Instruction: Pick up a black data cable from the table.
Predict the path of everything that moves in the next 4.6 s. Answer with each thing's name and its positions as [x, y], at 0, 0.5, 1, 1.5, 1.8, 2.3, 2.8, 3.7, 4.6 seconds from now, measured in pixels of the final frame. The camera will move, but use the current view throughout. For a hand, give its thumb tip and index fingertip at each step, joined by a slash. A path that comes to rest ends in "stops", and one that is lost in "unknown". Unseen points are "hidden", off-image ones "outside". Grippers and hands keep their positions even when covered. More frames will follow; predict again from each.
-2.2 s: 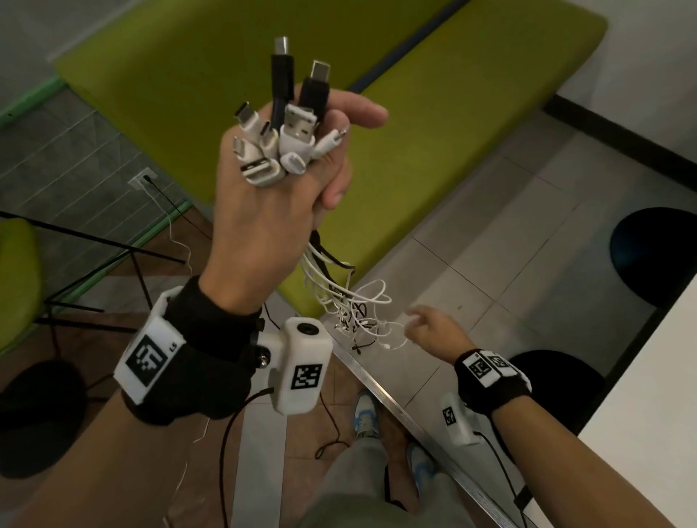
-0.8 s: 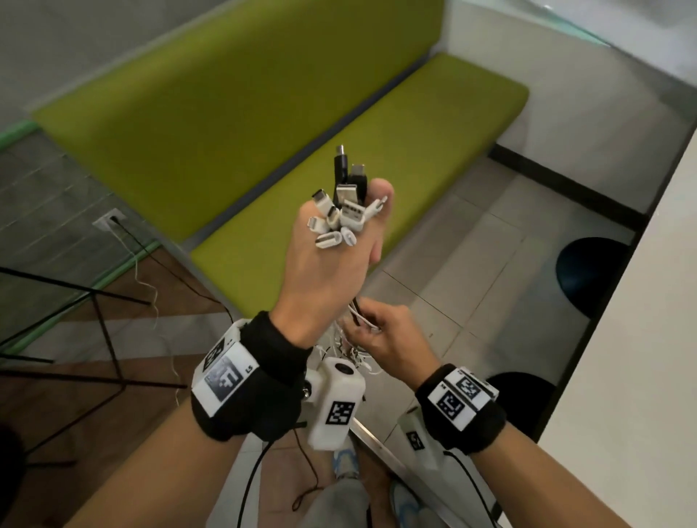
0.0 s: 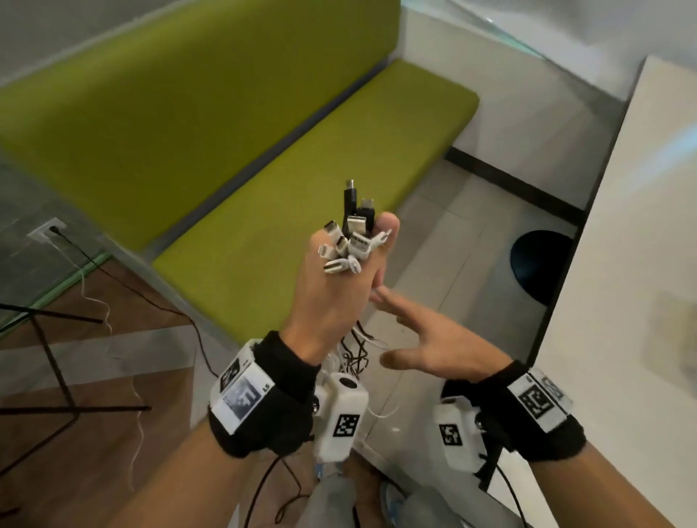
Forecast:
bundle of white and black data cables: [352, 244] [502, 318] outside outside outside outside outside outside outside
left hand: [394, 214]/[377, 279] [594, 321]/[548, 374] outside outside outside outside outside/[672, 460] outside outside
right hand: [377, 360]/[364, 282] [432, 367]/[421, 376] outside outside outside outside outside outside outside

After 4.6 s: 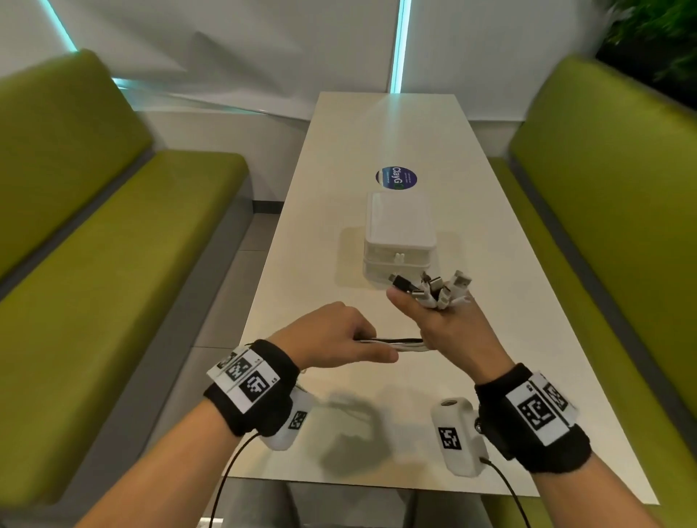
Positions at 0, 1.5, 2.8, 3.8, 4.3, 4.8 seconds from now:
bundle of white and black data cables: [412, 344] [403, 330] [401, 324] [417, 303] [430, 308] [438, 307]
left hand: [397, 352]/[352, 357] [388, 324]/[378, 334] [372, 340]/[342, 346] [403, 307]/[395, 353] [425, 349]/[406, 355] [435, 361]/[412, 355]
right hand: [394, 292]/[403, 307] [405, 354]/[401, 360] [387, 330]/[390, 344] [403, 295]/[414, 323] [402, 297]/[401, 305] [395, 300]/[424, 316]

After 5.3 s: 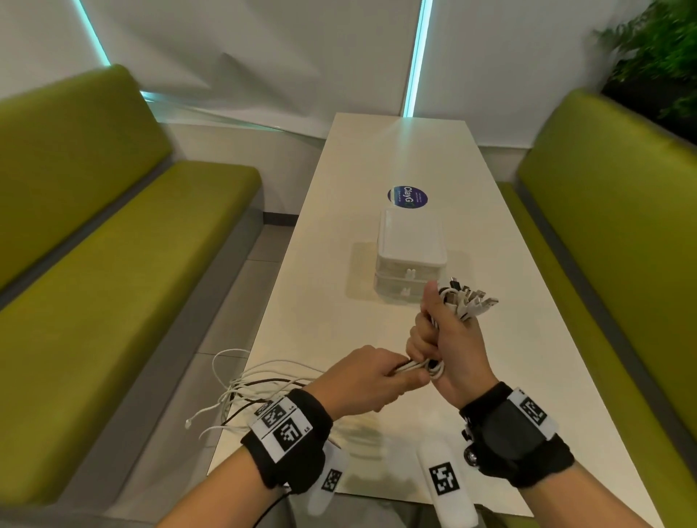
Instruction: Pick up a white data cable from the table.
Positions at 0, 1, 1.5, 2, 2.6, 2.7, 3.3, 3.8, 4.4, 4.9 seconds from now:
bundle of white and black data cables: [451, 311] [452, 363] [421, 335] [402, 345] [402, 352] [401, 353] [410, 352] [419, 342] [425, 334] [421, 328]
left hand: [432, 376]/[397, 395] [394, 387]/[347, 395] [382, 353]/[343, 369] [387, 334]/[373, 365] [386, 340]/[378, 366] [386, 340]/[377, 369] [381, 341]/[358, 368] [382, 342]/[367, 363] [410, 340]/[403, 369] [404, 376]/[406, 380]
right hand: [429, 282]/[435, 317] [448, 281]/[467, 323] [383, 344]/[429, 350] [367, 377]/[385, 348] [396, 364]/[387, 360] [397, 367]/[386, 366] [378, 359]/[416, 368] [391, 345]/[419, 364] [407, 306]/[404, 326] [379, 338]/[405, 311]

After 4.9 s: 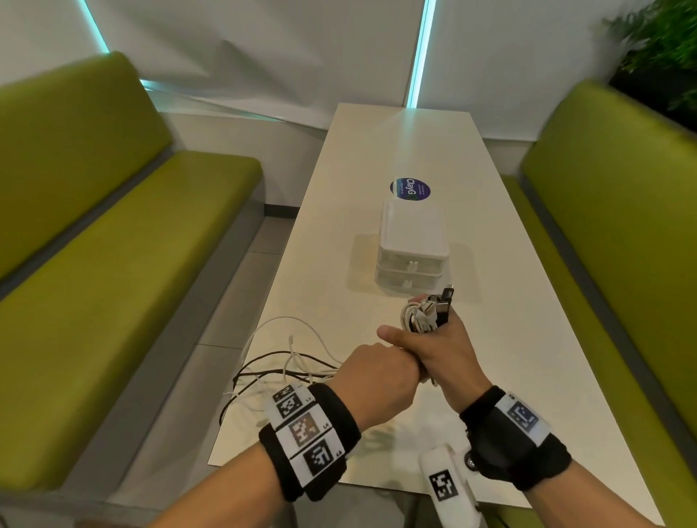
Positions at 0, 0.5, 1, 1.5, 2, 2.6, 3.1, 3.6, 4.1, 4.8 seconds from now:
bundle of white and black data cables: [423, 320] [437, 316] [446, 309] [424, 332] [435, 321] [426, 319] [404, 340] [411, 349] [412, 359] [409, 350]
left hand: [405, 367]/[407, 372] [432, 354]/[410, 341] [434, 360]/[395, 385] [414, 374]/[368, 383] [391, 403]/[349, 390] [384, 364]/[376, 373] [389, 354]/[385, 366] [399, 352]/[398, 361] [397, 363]/[379, 371] [399, 372]/[379, 369]
right hand: [380, 329]/[407, 302] [414, 300]/[418, 289] [404, 303]/[427, 302] [415, 286]/[407, 309] [397, 320]/[421, 333] [384, 334]/[429, 341] [368, 332]/[387, 343] [386, 388]/[384, 365] [389, 388]/[378, 356] [384, 376]/[395, 372]

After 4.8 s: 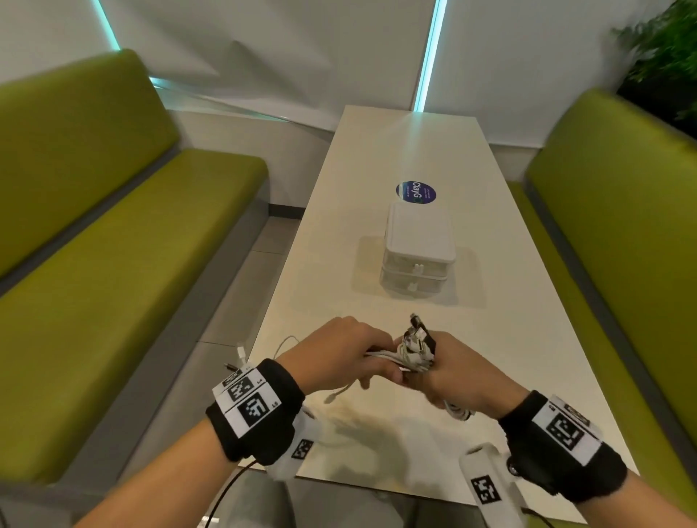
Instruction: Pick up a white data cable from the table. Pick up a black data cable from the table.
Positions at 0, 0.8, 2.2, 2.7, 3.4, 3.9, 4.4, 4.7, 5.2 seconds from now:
bundle of white and black data cables: [415, 353] [428, 332] [418, 327] [426, 324] [433, 325] [440, 303] [445, 306] [448, 307] [434, 313]
left hand: [405, 374]/[385, 370] [356, 331]/[371, 318] [387, 338]/[382, 258] [399, 340]/[359, 351] [400, 286]/[413, 306] [402, 306]/[406, 272] [427, 319]/[442, 313] [435, 332]/[443, 345] [414, 316]/[396, 268]
right hand: [390, 378]/[400, 374] [419, 344]/[425, 342] [423, 341]/[422, 336] [428, 345]/[421, 337] [409, 295]/[402, 299] [419, 276]/[424, 294] [417, 284]/[414, 296] [406, 289]/[412, 301] [409, 291]/[410, 300]

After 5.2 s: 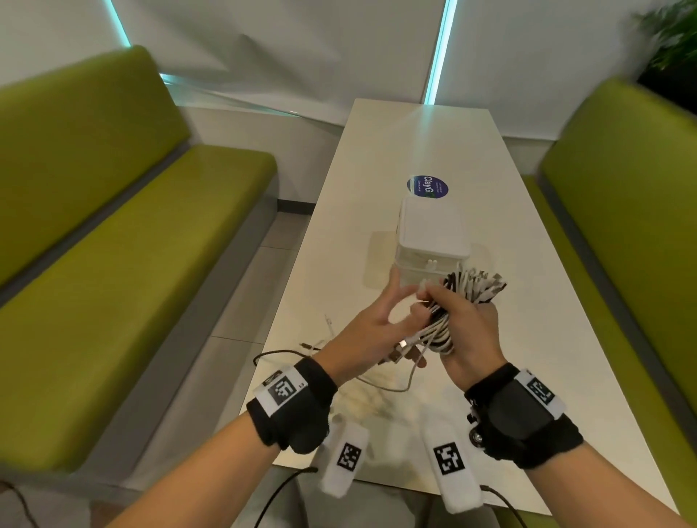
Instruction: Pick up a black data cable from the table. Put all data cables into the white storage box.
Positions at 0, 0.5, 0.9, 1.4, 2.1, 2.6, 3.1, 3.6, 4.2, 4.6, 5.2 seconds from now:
bundle of white and black data cables: [451, 309] [450, 318] [458, 312] [417, 322] [432, 345] [430, 338] [432, 331] [428, 315] [444, 300] [450, 309] [455, 310]
left hand: [430, 312]/[411, 264] [451, 375]/[411, 382] [405, 375]/[371, 381] [399, 358]/[384, 367] [406, 339]/[390, 345] [414, 327]/[386, 319] [396, 336]/[361, 351] [385, 285]/[374, 322] [396, 293]/[407, 320] [435, 289]/[451, 289] [447, 319]/[450, 285]
right hand: [425, 287]/[426, 296] [420, 288]/[427, 288] [424, 305]/[434, 296] [384, 338]/[404, 322] [396, 334]/[390, 334] [391, 347]/[374, 312] [409, 366]/[407, 350] [392, 321]/[399, 318] [410, 288]/[423, 282] [443, 275]/[430, 274] [419, 292]/[423, 273]

